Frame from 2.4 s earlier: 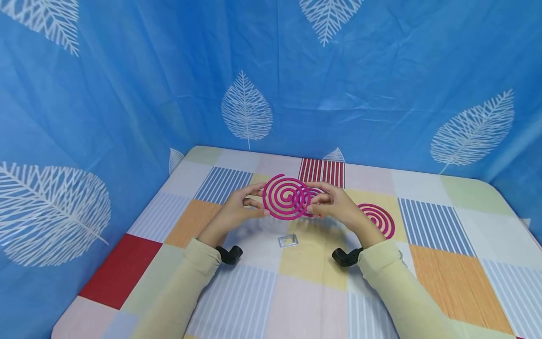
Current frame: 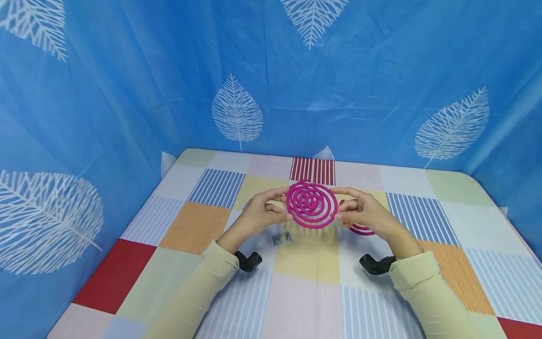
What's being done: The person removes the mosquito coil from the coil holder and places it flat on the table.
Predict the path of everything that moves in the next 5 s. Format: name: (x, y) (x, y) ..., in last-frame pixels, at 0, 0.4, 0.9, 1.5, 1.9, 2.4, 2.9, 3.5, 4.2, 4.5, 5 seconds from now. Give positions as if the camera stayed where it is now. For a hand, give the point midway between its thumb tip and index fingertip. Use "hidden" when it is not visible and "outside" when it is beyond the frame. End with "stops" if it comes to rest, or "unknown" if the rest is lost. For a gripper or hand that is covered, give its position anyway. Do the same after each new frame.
magenta spiral mosquito coil: (313, 206) (322, 207) (333, 208) (346, 208) (354, 207) (361, 208) (368, 208) (376, 209) (389, 210) (394, 211) (400, 212)
left hand: (293, 203) (302, 203) (312, 205) (325, 204) (333, 204) (340, 204) (349, 204) (356, 205) (369, 206) (374, 207) (381, 208)
right hand: (335, 204) (344, 205) (354, 208) (370, 207) (377, 207) (386, 208) (393, 209) (402, 210) (415, 214) (419, 215) (425, 216)

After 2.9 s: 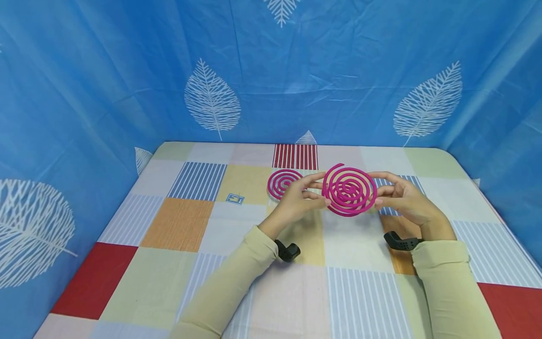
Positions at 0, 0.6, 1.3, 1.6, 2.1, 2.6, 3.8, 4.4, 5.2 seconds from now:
magenta spiral mosquito coil: (350, 190) (358, 190) (370, 191) (375, 191) (381, 191) (389, 194) (393, 199) stops
left hand: (330, 187) (338, 188) (350, 188) (356, 188) (362, 189) (368, 193) (374, 199) (375, 202) (375, 204)
right hand: (373, 189) (382, 189) (394, 192) (399, 193) (404, 193) (414, 197) (419, 202) (419, 202) (419, 207)

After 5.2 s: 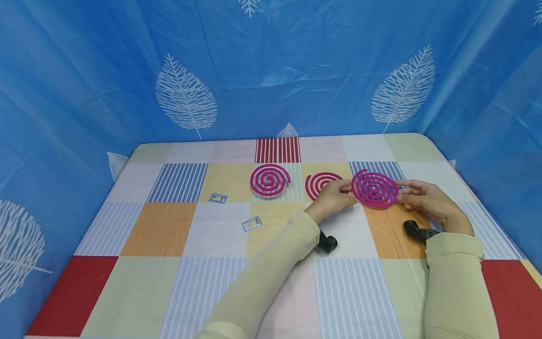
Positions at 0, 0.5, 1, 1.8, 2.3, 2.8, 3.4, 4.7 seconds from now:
left hand: (358, 192) (357, 191) (359, 190) (364, 183) (362, 178) (358, 174) (352, 170) (332, 165)
right hand: (399, 191) (400, 193) (399, 192) (401, 173) (401, 165) (396, 162) (389, 162) (365, 169)

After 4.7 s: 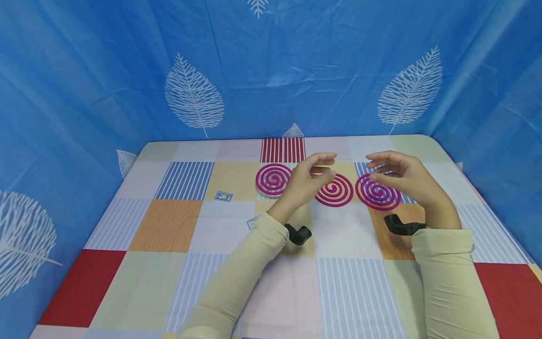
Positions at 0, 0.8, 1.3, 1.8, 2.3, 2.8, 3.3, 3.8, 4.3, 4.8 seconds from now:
left hand: (337, 165) (321, 165) (315, 167) (306, 169) (294, 170) (280, 165) (271, 163) (266, 165) (262, 165) (258, 167)
right hand: (371, 169) (355, 173) (348, 175) (338, 179) (331, 182) (324, 177) (314, 171) (307, 169) stops

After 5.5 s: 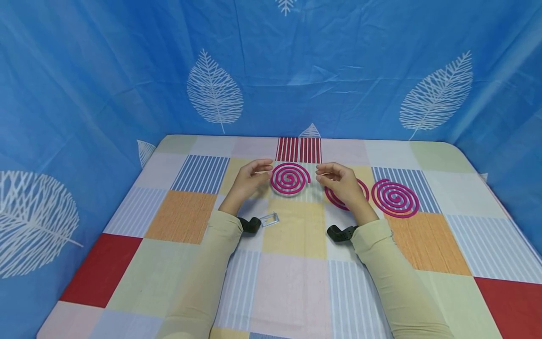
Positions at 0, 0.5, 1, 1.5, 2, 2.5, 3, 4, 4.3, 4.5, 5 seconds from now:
left hand: (272, 168) (273, 169) (271, 172) (273, 176) (274, 178) (275, 178) (275, 177) (279, 174) (279, 174) (280, 173) (280, 169)
right hand: (320, 172) (318, 175) (317, 178) (315, 179) (313, 179) (313, 180) (314, 179) (313, 176) (312, 177) (313, 175) (314, 171)

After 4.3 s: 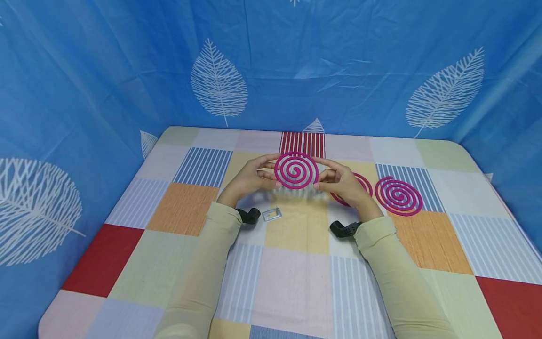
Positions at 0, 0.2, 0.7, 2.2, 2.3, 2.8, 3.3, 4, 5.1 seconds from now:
magenta spiral mosquito coil: (296, 170) (297, 169) (298, 165) (308, 162) (309, 163) (316, 165) (324, 170) (336, 178) (350, 192)
left hand: (283, 169) (283, 168) (284, 164) (294, 162) (294, 162) (300, 164) (310, 170) (320, 177) (337, 191)
right hand: (316, 172) (317, 171) (318, 167) (330, 164) (331, 163) (338, 166) (346, 171) (358, 179) (372, 194)

